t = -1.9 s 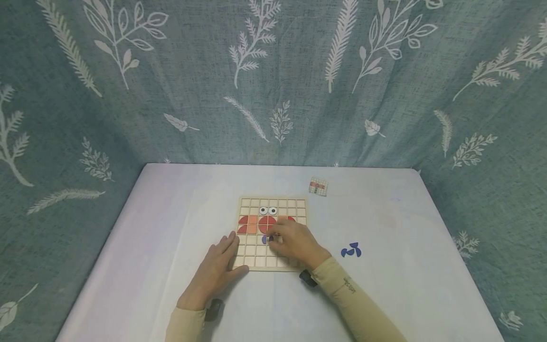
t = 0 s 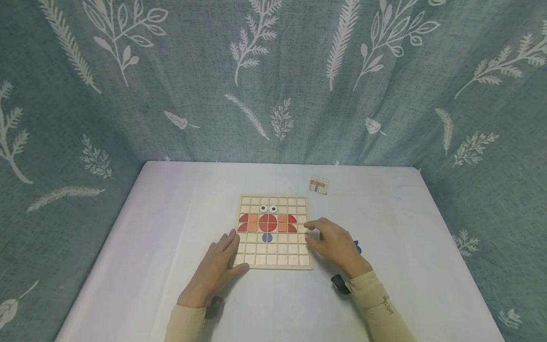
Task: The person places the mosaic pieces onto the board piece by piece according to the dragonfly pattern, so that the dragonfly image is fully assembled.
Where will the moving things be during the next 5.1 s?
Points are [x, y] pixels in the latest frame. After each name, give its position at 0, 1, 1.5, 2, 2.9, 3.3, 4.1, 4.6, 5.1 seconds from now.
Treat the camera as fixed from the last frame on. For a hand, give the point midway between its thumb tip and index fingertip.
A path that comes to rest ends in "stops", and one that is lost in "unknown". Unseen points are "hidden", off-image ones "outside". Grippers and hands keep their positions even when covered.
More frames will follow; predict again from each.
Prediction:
blue semicircle mosaic piece: hidden [345, 250] [343, 250] [314, 244] [266, 247] [263, 247] hidden hidden [264, 248]
right hand: [298, 232] [335, 250] [333, 250] [305, 244] [258, 246] [254, 247] [255, 249] [258, 248] [298, 232]

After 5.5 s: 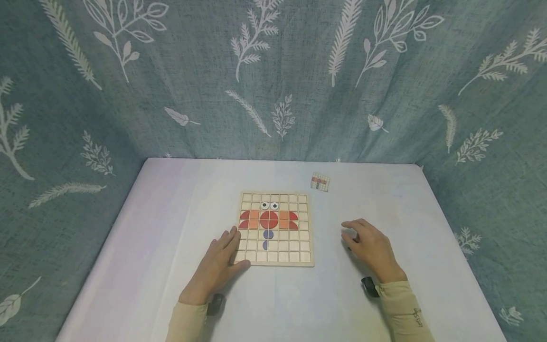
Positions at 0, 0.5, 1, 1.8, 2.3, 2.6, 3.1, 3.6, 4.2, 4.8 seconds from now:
blue semicircle mosaic piece: [355, 240] [355, 240] [349, 238] [336, 245] [337, 245] [337, 245] [325, 240] [294, 243] [276, 245] [271, 245]
right hand: [336, 229] [350, 237] [340, 238] [328, 244] [328, 245] [328, 245] [317, 240] [287, 243] [269, 245] [264, 246]

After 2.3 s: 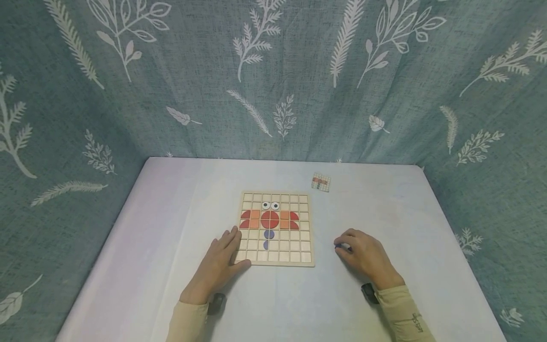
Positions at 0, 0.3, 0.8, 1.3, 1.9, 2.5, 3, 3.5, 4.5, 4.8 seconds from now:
blue semicircle mosaic piece: [338, 245] [338, 246] [326, 240] [295, 243] [277, 245] [272, 245] stops
right hand: [329, 245] [329, 245] [317, 240] [288, 243] [270, 245] [265, 246] [265, 245] [263, 246] [333, 240] [354, 241]

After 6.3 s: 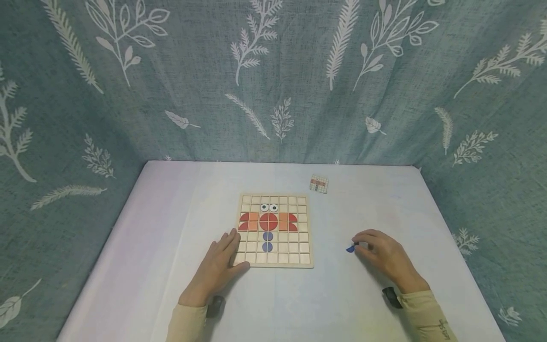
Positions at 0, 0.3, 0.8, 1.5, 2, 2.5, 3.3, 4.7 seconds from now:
blue semicircle mosaic piece: [356, 243] [346, 241] [320, 250] [295, 255] [278, 256] [274, 258] [269, 257] [269, 258]
right hand: [347, 245] [337, 243] [312, 250] [287, 255] [270, 255] [266, 258] [262, 257] [345, 246]

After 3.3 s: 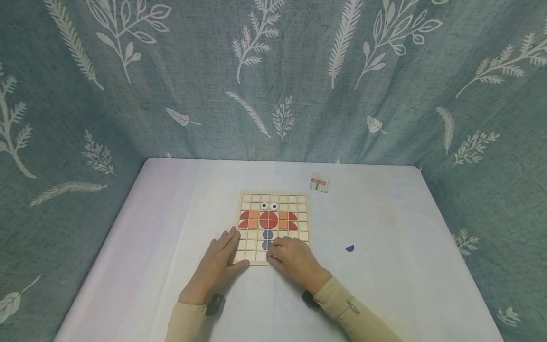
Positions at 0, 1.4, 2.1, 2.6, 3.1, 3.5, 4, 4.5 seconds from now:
blue semicircle mosaic piece: [350, 248] [351, 248] [340, 250] [335, 248] [333, 248] [331, 246] [305, 241] [276, 252]
right hand: [262, 256] [345, 245] [333, 248] [330, 248] [327, 247] [323, 245] [299, 242] [270, 252]

